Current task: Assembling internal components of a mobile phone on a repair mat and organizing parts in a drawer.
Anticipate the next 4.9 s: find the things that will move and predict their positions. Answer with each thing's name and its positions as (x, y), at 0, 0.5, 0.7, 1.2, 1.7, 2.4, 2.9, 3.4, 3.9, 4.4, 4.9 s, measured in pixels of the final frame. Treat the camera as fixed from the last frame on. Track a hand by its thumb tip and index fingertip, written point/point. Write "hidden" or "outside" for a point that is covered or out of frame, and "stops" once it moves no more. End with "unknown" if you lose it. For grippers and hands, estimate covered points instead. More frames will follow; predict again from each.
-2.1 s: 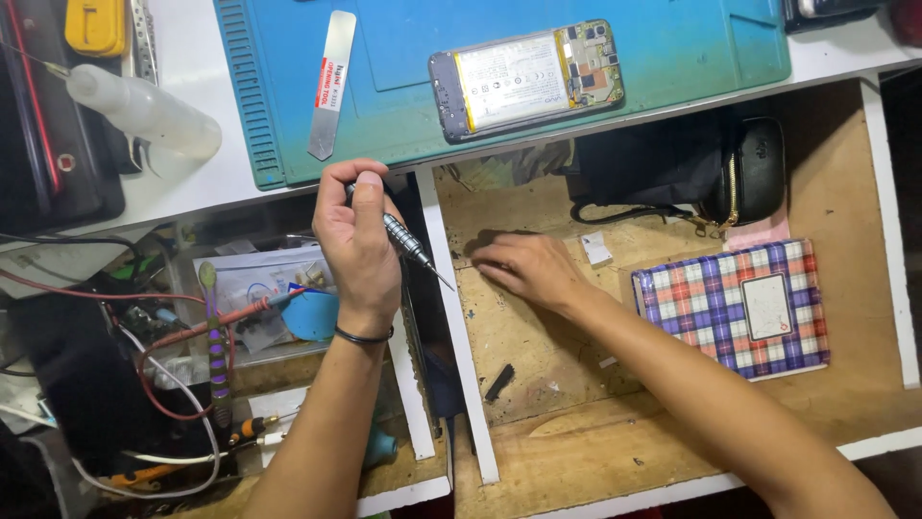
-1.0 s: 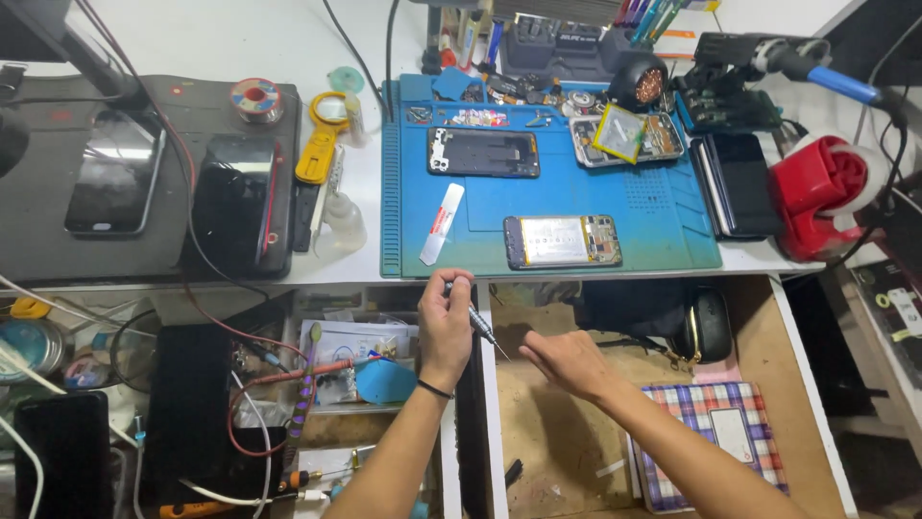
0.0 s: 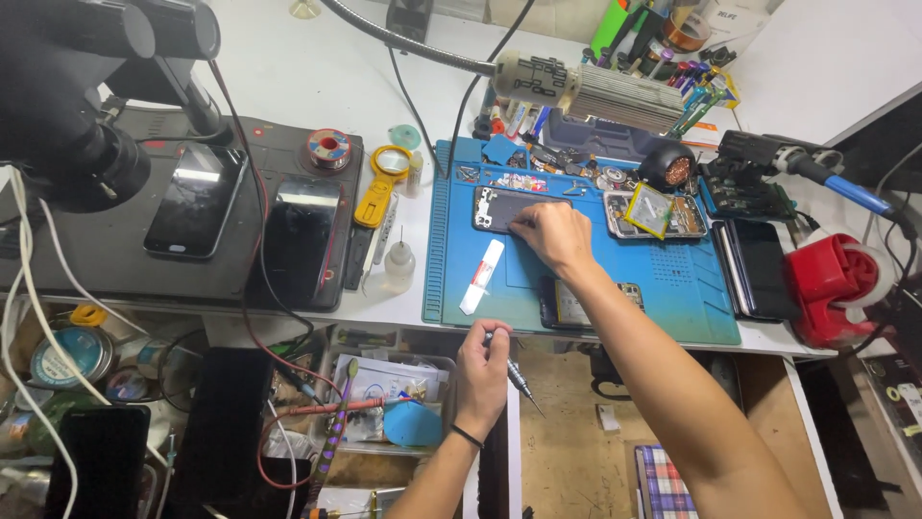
metal precision screwdriver: (514, 375) (515, 373) (516, 373) (515, 373) (516, 376) (515, 376) (515, 375) (516, 375) (515, 373) (533, 371) (559, 401)
left hand: (501, 331)/(511, 336) (501, 331)/(511, 335) (502, 331)/(511, 336) (502, 329)/(512, 335) (504, 331)/(513, 335) (504, 331)/(512, 336) (502, 329)/(512, 334) (502, 330)/(511, 334) (503, 331)/(512, 336) (523, 334)/(527, 336) (554, 374)/(559, 373)
right hand: (516, 225)/(516, 224) (527, 225)/(528, 224) (533, 218)/(535, 220) (543, 194)/(542, 203) (557, 215)/(558, 216) (528, 229)/(532, 226) (530, 229)/(531, 225) (529, 207)/(537, 211) (546, 179)/(544, 185) (681, 377)/(672, 404) (642, 428)/(642, 424)

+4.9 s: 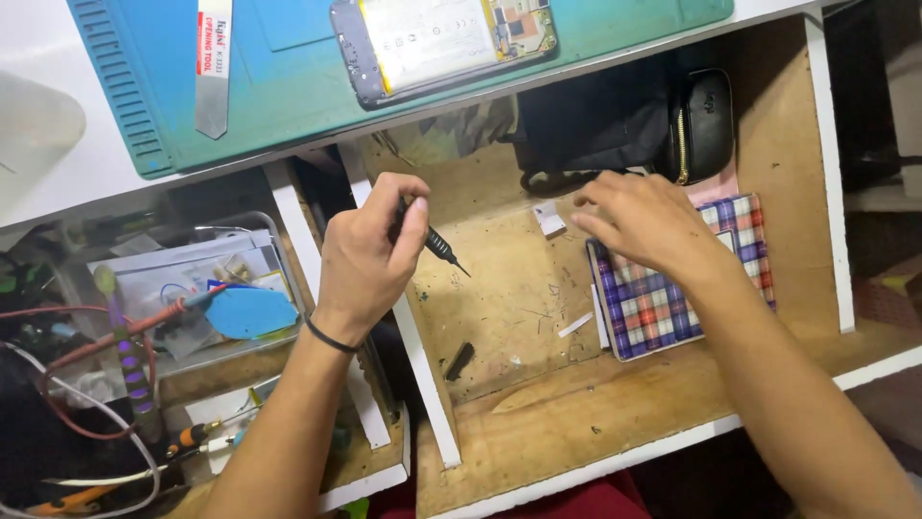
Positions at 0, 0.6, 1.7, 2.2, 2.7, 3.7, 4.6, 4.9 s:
metal precision screwdriver: (432, 239) (422, 246) (417, 242) (412, 232) stops
plaid notebook: (683, 280) (696, 289) (695, 299) (671, 281) stops
black zippered pouch: (627, 127) (627, 127) (627, 127) (617, 125) (615, 122) (654, 104) (633, 123) (633, 123)
left hand: (414, 202)/(425, 197) (406, 205)/(416, 203) (396, 201)/(406, 199) (387, 192)/(399, 190) (390, 193)/(401, 191) stops
right hand: (580, 219)/(584, 210) (623, 257)/(649, 262) (643, 250)/(649, 252) (582, 195)/(579, 173) (589, 181)/(591, 172) (730, 130)/(758, 112) (567, 228)/(550, 199) (559, 226)/(541, 203)

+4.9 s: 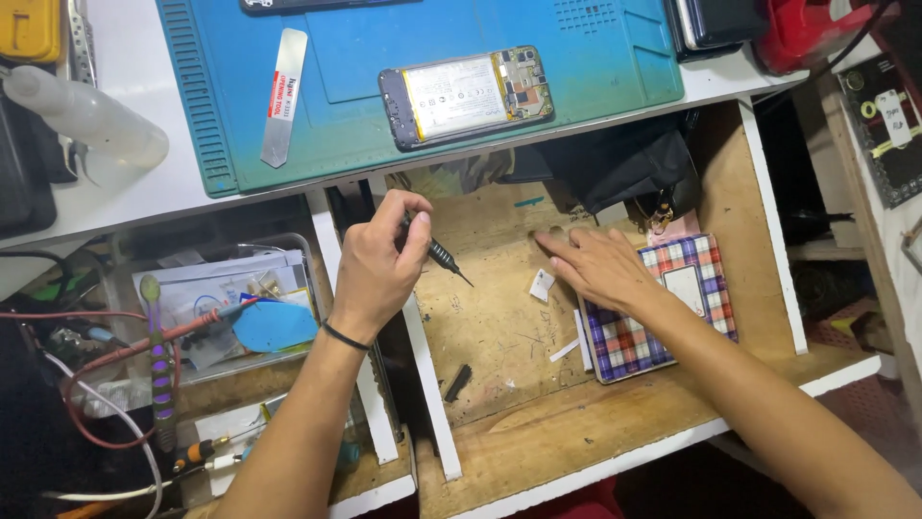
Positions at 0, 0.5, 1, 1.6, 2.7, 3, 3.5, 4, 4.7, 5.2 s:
metal precision screwdriver: (438, 252) (430, 242) (413, 231) (414, 234) (412, 235) (410, 234) (413, 236) (412, 230) hidden hidden
small black plastic strip: (457, 382) (457, 382) (457, 382) (457, 382) (457, 382) (455, 353) (450, 335) stops
left hand: (421, 216)/(428, 214) (407, 206)/(416, 204) (391, 194)/(401, 187) (391, 195)/(401, 189) (390, 195)/(398, 189) (390, 194)/(396, 191) (394, 193)/(397, 196) (395, 192)/(397, 194) (497, 368)/(494, 363) (470, 385)/(492, 406)
right hand: (553, 257)/(536, 239) (495, 239)/(510, 248) (446, 269)/(428, 261) (458, 300)/(419, 277) (480, 364)/(461, 360) (470, 347)/(477, 343) (491, 324)/(505, 333) (484, 356)/(503, 345) (507, 284)/(511, 291) (519, 261)/(527, 267)

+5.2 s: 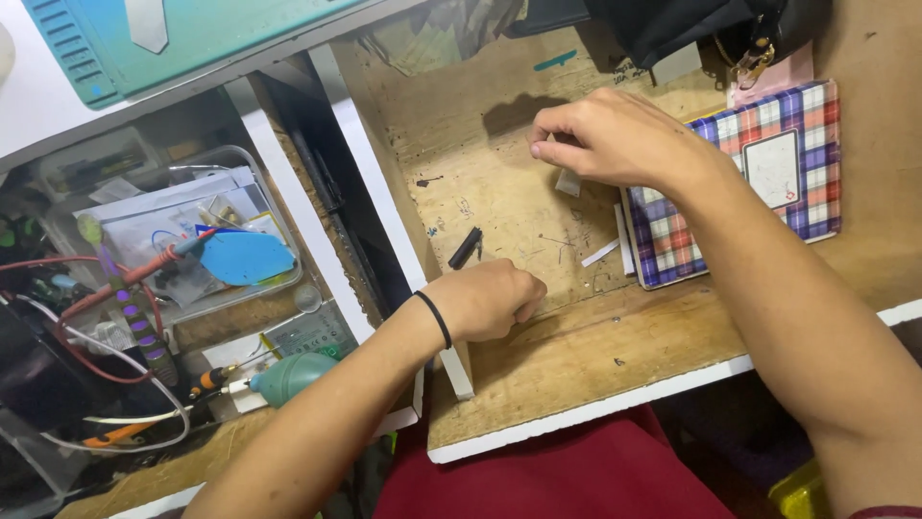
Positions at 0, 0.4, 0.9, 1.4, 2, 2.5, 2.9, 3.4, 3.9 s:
metal precision screwdriver: hidden hidden hidden hidden (215, 185) (166, 181) (165, 183) (181, 179) (173, 182)
left hand: (488, 304)/(513, 326) (488, 297)/(513, 321) (484, 298)/(512, 320) (482, 287)/(507, 302) (214, 78)/(240, 71) (136, 63)/(171, 61) (140, 68)/(173, 65) (158, 65)/(188, 61) (145, 63)/(175, 62)
right hand: (542, 152)/(554, 158) (540, 149)/(551, 157) (541, 148)/(552, 157) (549, 142)/(557, 151) (553, 236)/(554, 252) (520, 304)/(524, 310) (513, 295)/(521, 295) (529, 169)/(570, 173) (537, 162)/(546, 157)

